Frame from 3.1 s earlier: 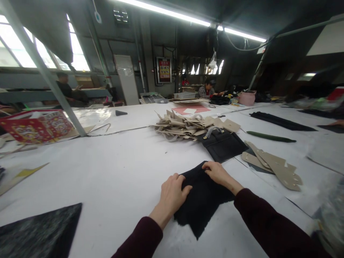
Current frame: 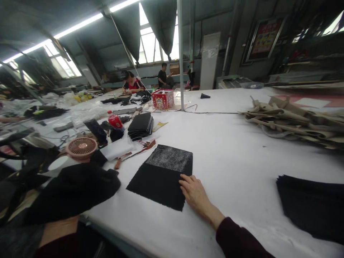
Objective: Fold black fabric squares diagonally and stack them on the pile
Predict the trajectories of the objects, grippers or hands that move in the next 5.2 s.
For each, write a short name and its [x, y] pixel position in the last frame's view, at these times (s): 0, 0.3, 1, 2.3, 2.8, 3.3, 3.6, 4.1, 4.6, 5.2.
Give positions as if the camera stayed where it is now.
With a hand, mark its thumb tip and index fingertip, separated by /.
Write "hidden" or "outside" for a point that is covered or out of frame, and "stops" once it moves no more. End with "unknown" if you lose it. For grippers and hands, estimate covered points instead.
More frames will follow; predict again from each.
black fabric square: hidden hidden outside [230, 235] [228, 232] [228, 231] [227, 231] [226, 230] [231, 239] [235, 239]
right hand: [183, 187]/[179, 184] [209, 193]/[202, 195] [240, 210]/[237, 204] [235, 211]/[228, 199] [235, 211]/[227, 200] [235, 211]/[226, 199] [235, 211]/[226, 200] [235, 211]/[226, 199] [236, 210]/[227, 199] [240, 206]/[231, 200]

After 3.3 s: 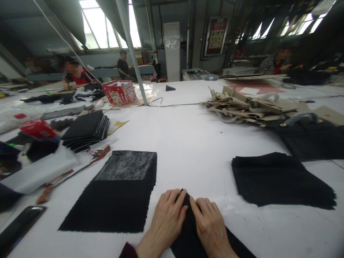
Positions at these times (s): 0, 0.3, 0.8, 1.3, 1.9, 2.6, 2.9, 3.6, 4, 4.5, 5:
black fabric square: [192, 237] [191, 237] [190, 236] [195, 244] [198, 238] [199, 240] [200, 245] [202, 244] [204, 244] [206, 246] [208, 251]
left hand: [183, 206]/[188, 192] [182, 206]/[189, 189] [176, 196]/[179, 184] [182, 205]/[190, 194] [180, 199]/[192, 187] [183, 205]/[199, 195] [186, 207]/[203, 198] [196, 218]/[211, 208] [202, 222]/[216, 214] [210, 232]/[226, 224] [215, 238]/[238, 233]
right hand: [198, 210]/[190, 199] [198, 210]/[190, 199] [198, 209]/[189, 199] [199, 208]/[191, 198] [202, 202]/[195, 198] [211, 213]/[204, 208] [214, 217]/[206, 210] [226, 230]/[217, 222] [237, 241]/[225, 229] [244, 249]/[231, 237] [248, 255]/[236, 240]

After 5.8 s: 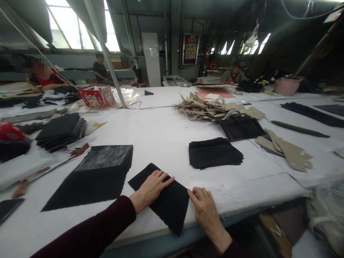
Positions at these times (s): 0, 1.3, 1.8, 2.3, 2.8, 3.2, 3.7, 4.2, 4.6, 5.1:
black fabric square: [164, 198] [181, 186] [213, 152] [209, 151] stops
black fabric square: [89, 188] [89, 188] [89, 188] [89, 188] [87, 187] [85, 189] [36, 193] [71, 191] [163, 196] [170, 198]
left hand: [161, 185]/[176, 179] [168, 181]/[171, 176] [200, 146]/[200, 146] [184, 149]/[182, 144] [113, 172]/[114, 174] [107, 173]/[112, 172] outside/[11, 186] [91, 175]/[93, 177] [159, 187]/[164, 181] [158, 186]/[161, 182]
right hand: [196, 199]/[188, 191] [198, 191]/[192, 178] [223, 146]/[219, 142] [225, 140]/[228, 132] unknown

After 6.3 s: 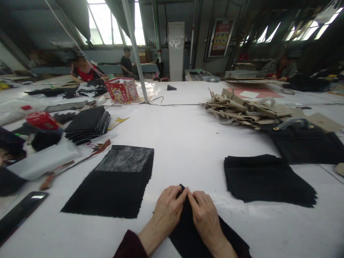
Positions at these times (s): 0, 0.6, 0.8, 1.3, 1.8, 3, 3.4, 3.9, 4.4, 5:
black fabric square: [189, 229] [187, 228] [188, 229] [190, 237] [195, 239] [210, 250] [214, 256] outside outside outside
left hand: [181, 199]/[189, 190] [181, 199]/[187, 188] [181, 197]/[183, 184] [179, 194]/[187, 184] [177, 191]/[190, 182] [186, 199]/[201, 192] [188, 202]/[207, 196] [195, 208]/[213, 206] [202, 215]/[221, 213] [208, 223]/[230, 221]
right hand: [194, 201]/[187, 193] [193, 201]/[186, 193] [193, 201]/[187, 193] [192, 194]/[186, 188] [197, 192]/[190, 189] [213, 210]/[206, 206] [217, 214]/[210, 209] [224, 222]/[215, 216] [230, 230]/[222, 223] [239, 240]/[230, 230]

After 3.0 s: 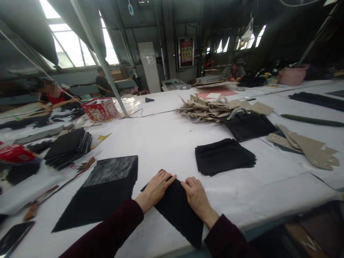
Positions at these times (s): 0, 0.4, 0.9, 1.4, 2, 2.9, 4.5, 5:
black fabric square: [176, 205] [177, 205] [177, 206] [180, 207] [182, 206] [181, 205] [221, 155] [208, 156]
left hand: [166, 185]/[177, 177] [168, 187]/[181, 178] [173, 190]/[186, 184] [179, 193]/[192, 187] [184, 197]/[198, 191] [182, 199]/[198, 192] [202, 150]/[207, 143] [196, 154]/[193, 145]
right hand: [186, 187]/[182, 186] [189, 189]/[184, 187] [194, 192]/[188, 190] [198, 196]/[193, 193] [204, 200]/[199, 197] [207, 206]/[202, 196] [231, 142]/[225, 139] unknown

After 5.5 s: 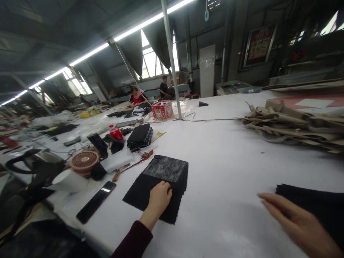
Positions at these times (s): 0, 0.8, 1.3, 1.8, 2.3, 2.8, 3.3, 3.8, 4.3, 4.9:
black fabric square: [150, 199] [147, 195] [146, 195] [118, 182] [127, 200] outside outside [220, 248] [219, 245] [218, 243]
left hand: [170, 190]/[170, 191] [164, 186]/[167, 189] [164, 187]/[166, 188] [107, 182]/[112, 179] [160, 199]/[161, 200] [224, 245]/[233, 239] [216, 222]/[222, 218] [214, 216]/[223, 205] [215, 215]/[222, 205] [214, 215]/[221, 204]
right hand: [269, 209]/[263, 200] [180, 193]/[173, 192] [178, 192]/[172, 193] [178, 193]/[173, 192] [191, 198]/[187, 204] [236, 231]/[236, 237] [229, 216]/[223, 212] [228, 220]/[221, 207] [226, 220]/[220, 206] [225, 220]/[219, 208]

